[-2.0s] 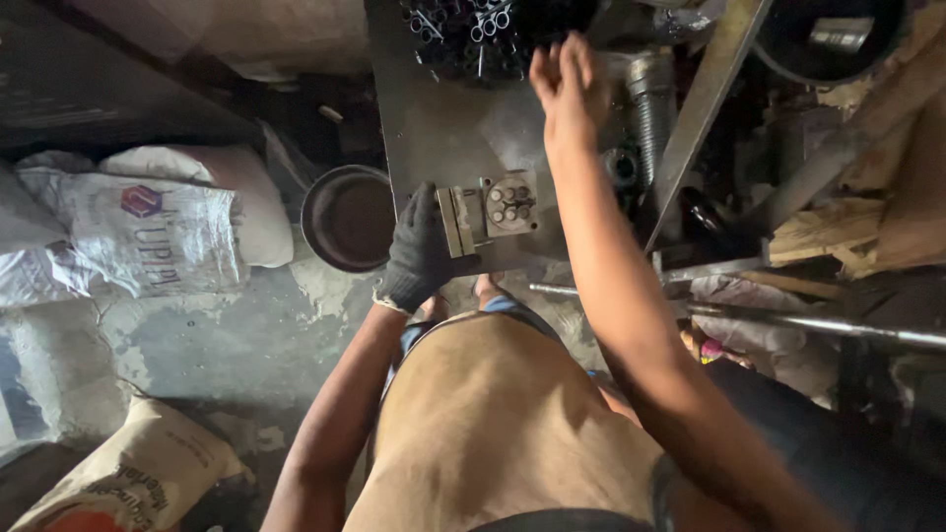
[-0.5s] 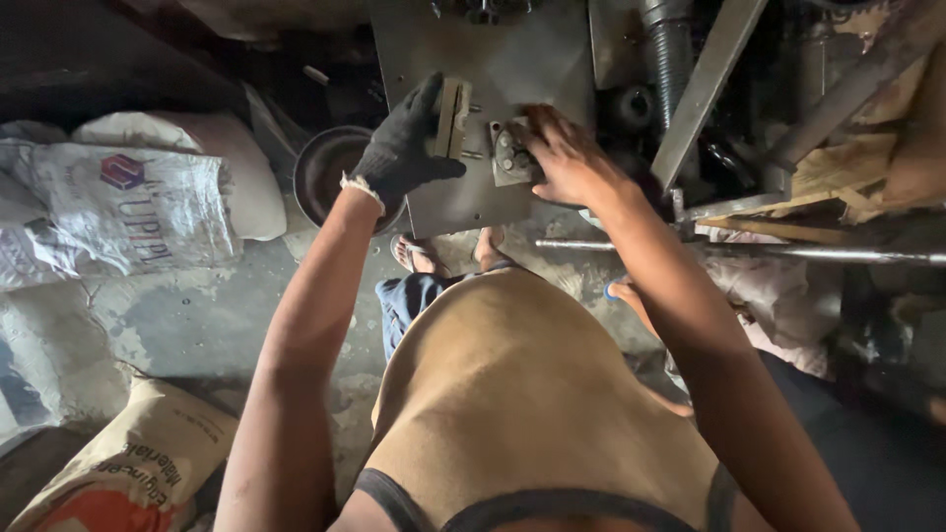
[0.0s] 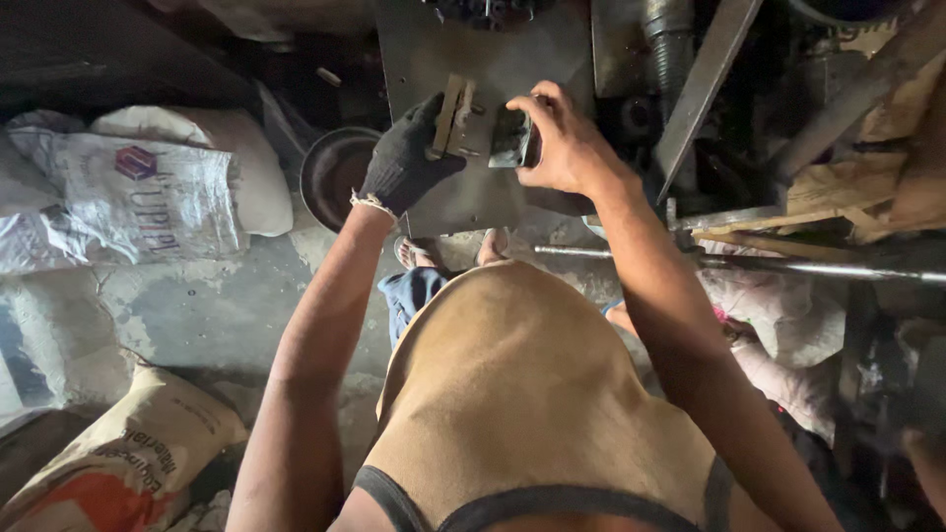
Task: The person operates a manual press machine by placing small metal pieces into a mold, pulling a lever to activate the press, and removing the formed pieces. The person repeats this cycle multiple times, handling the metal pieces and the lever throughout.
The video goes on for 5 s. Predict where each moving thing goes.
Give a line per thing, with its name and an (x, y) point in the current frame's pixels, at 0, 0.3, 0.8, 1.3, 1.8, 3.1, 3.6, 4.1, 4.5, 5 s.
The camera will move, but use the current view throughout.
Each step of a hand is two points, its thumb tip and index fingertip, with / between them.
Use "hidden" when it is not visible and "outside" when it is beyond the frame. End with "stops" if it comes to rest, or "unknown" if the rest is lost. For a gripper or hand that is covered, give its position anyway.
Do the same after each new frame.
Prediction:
steel mold half with guide pins: (455, 118) (448, 116) (448, 116) (448, 116) (448, 116) (545, 55) outside outside outside hidden
steel mold half with round cavities: (510, 137) (521, 149) (524, 151) (524, 151) (517, 143) (560, 68) (618, 13) (621, 15) (628, 8) hidden
left hand: (462, 164)/(443, 91) (446, 194)/(426, 172) (508, 176)/(488, 120) (429, 255)/(422, 269) (424, 143)/(411, 120) (559, 97)/(526, 59) (593, 31)/outside (601, 30)/(576, 6) (611, 12)/(605, 4) (650, 14)/(627, 18)
right hand: (527, 178)/(517, 109) (543, 166)/(540, 110) (555, 169)/(564, 135) (567, 183)/(571, 160) (538, 186)/(528, 122) (703, 174)/(710, 167) (701, 177)/(711, 178) (695, 176)/(705, 180) (700, 178)/(705, 182) (707, 173)/(709, 192)

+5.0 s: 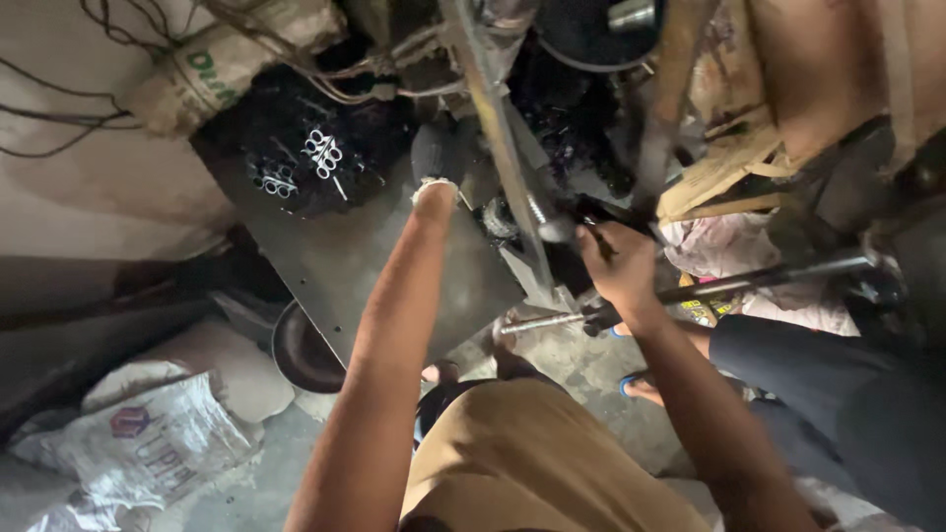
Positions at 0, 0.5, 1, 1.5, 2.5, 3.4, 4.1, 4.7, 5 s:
long steel handle bar: (692, 293) (700, 295) (610, 304) (664, 280) (639, 288) (608, 305) (598, 307) (612, 315) (613, 312)
threaded clamp screw: (532, 204) (581, 209) (521, 188) (525, 200) (536, 207) (531, 192) (552, 210) stops
short press control lever: hidden hidden hidden hidden hidden (699, 144) (682, 118) (672, 100) (674, 97)
left hand: (474, 119)/(461, 125) (465, 308)/(475, 299) (379, 369)/(382, 360) (391, 360)/(399, 356) (515, 374)/(501, 371) (553, 364)/(541, 368) (554, 372)/(550, 368) (580, 374)/(562, 374) (580, 369)/(565, 372)
right hand: (582, 231)/(594, 242) (712, 299)/(706, 284) (673, 283)/(687, 264) (658, 313)/(636, 325) (774, 179)/(775, 179) (745, 197)/(731, 195) (704, 135)/(700, 120) (689, 114)/(687, 105) (692, 111)/(687, 102)

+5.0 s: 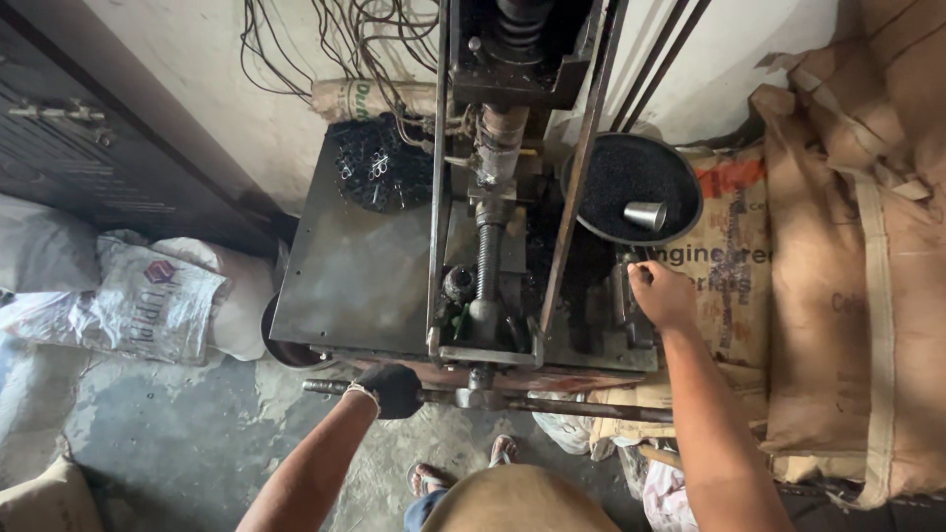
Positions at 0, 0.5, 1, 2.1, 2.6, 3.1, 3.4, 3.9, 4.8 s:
short press control lever: (643, 270) (643, 271) (646, 271) (645, 269) (646, 272) (657, 260) (659, 333) (663, 340) hidden
left hand: (416, 400)/(407, 399) (413, 399)/(409, 398) (413, 396)/(402, 394) (417, 398)/(401, 396) (415, 396)/(404, 393) (412, 392)/(401, 390) (414, 384)/(405, 380) (417, 385)/(413, 381) (352, 370)/(342, 367)
right hand: (630, 268)/(637, 267) (629, 265)/(636, 265) (633, 267)/(640, 267) (633, 265)/(642, 271) (642, 263)/(641, 266) (661, 257)/(655, 257) (647, 318)/(660, 319) (663, 325)/(664, 317) (550, 190)/(548, 192)

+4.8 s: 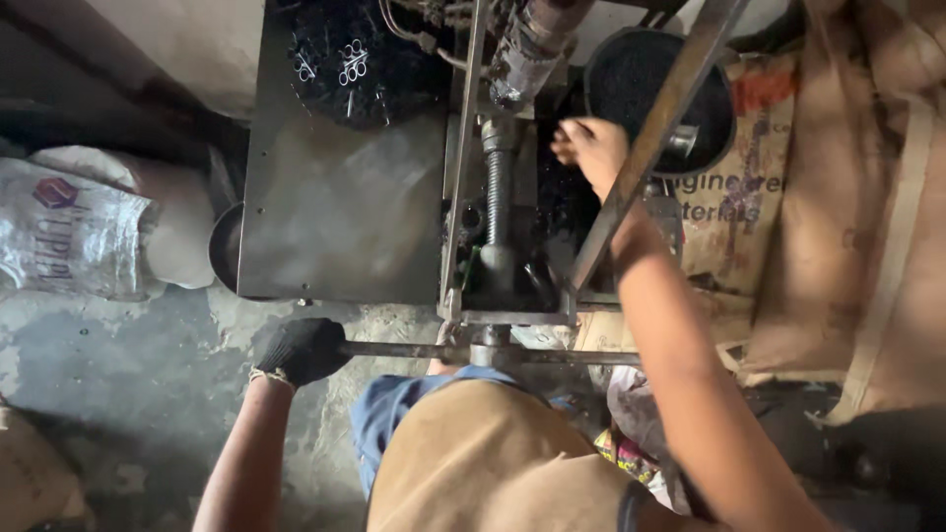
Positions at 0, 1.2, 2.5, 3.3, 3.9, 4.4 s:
steel mold half with guide pins: hidden (478, 91) (478, 91) (478, 91) (432, 125) (392, 156)
long steel handle bar: (480, 355) (515, 329) (520, 330) (555, 346) stops
threaded clamp screw: (498, 197) (501, 164) (517, 154) (484, 156) stops
left hand: (347, 351)/(333, 347) (352, 333)/(338, 334) (319, 264)/(326, 256) (423, 186)/(423, 178) (484, 89)/(463, 65) (371, 160)/(353, 115)
right hand: (570, 125)/(565, 126) (699, 328)/(683, 326) (557, 313)/(555, 317) (630, 159)/(633, 159) (547, 114)/(547, 120) (482, 233)/(483, 223)

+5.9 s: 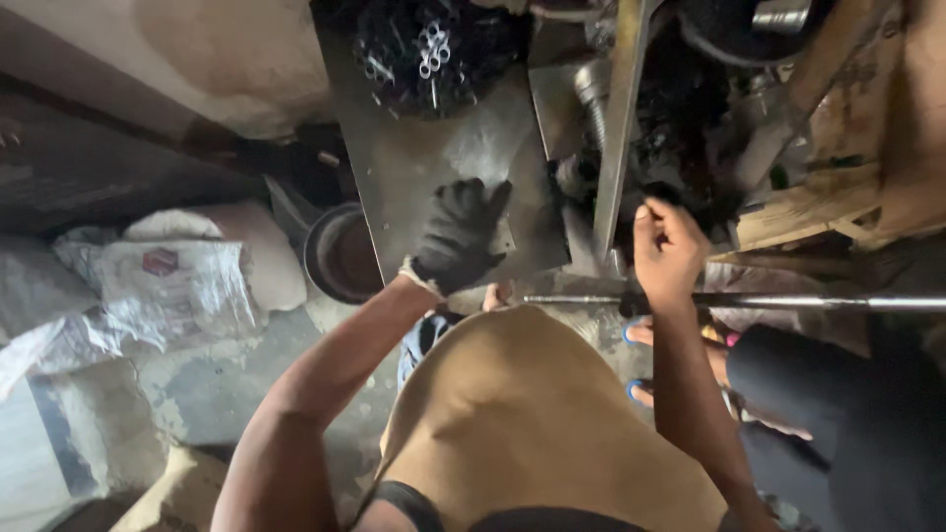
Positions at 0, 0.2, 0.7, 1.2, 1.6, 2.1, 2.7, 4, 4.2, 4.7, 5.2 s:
steel mold half with guide pins: hidden (444, 228) (427, 232) (433, 239) (435, 237) (440, 239) (428, 231) (546, 50) hidden hidden hidden
steel mold half with round cavities: (500, 236) (478, 217) (478, 217) (478, 217) (478, 217) (484, 226) (451, 235) (558, 64) hidden hidden hidden
black molded ring cluster: hidden (479, 217) (477, 215) (473, 101) hidden hidden hidden hidden hidden hidden hidden
left hand: (502, 250)/(500, 176) (467, 262)/(437, 185) (442, 280)/(381, 208) (442, 276)/(386, 214) (444, 281)/(407, 221) (451, 279)/(409, 215) (437, 272)/(413, 198) (546, 80)/(517, 54) (547, 67)/(534, 50) (567, 70)/(554, 68) (559, 69)/(554, 51)
right hand: (641, 209)/(646, 200) (591, 251)/(588, 242) (499, 211)/(508, 203) (501, 111)/(506, 119) (481, 73)/(481, 62) (511, 244)/(486, 191) (457, 267)/(438, 214) (643, 214)/(649, 209) (641, 212)/(646, 204) (650, 211)/(655, 206) (670, 205)/(670, 194)

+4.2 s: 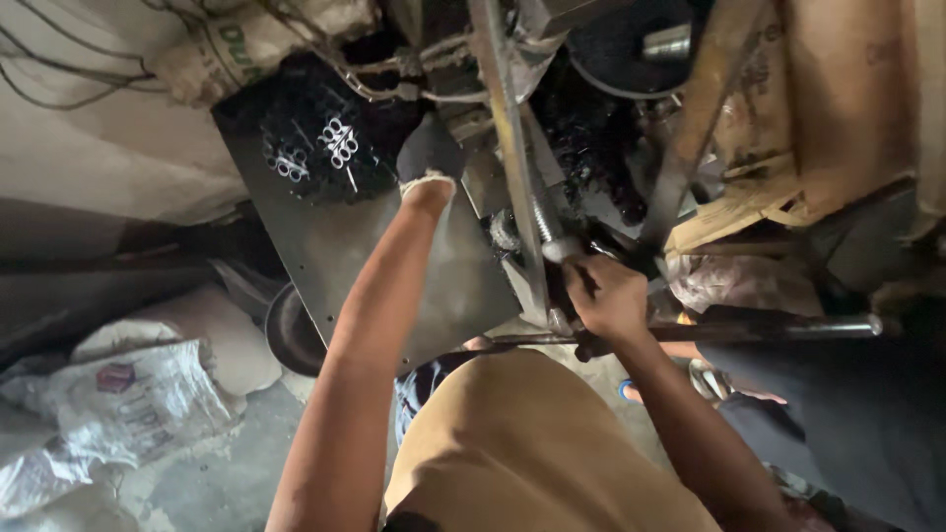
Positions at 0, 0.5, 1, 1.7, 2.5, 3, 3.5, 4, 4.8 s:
long steel handle bar: (683, 332) (683, 332) (683, 332) (560, 372) (702, 297) (654, 314) (604, 323) (572, 336) (593, 337)
threaded clamp screw: (542, 219) (542, 219) (542, 219) (518, 193) (536, 196) (499, 156) (516, 196) (503, 202) (540, 227)
left hand: (456, 138)/(441, 124) (476, 135)/(465, 133) (470, 133)/(461, 117) (395, 365)/(390, 345) (527, 370)/(520, 325) (507, 365)/(495, 353) (474, 401)/(450, 401) (505, 393)/(491, 389) (531, 385)/(526, 385)
right hand: (567, 269)/(570, 261) (575, 267)/(579, 261) (591, 260)/(589, 248) (614, 330)/(617, 312) (901, 261)/(872, 260) (822, 236)/(832, 229) (758, 213)/(731, 219) (737, 219)/(727, 218) (713, 191)/(705, 173)

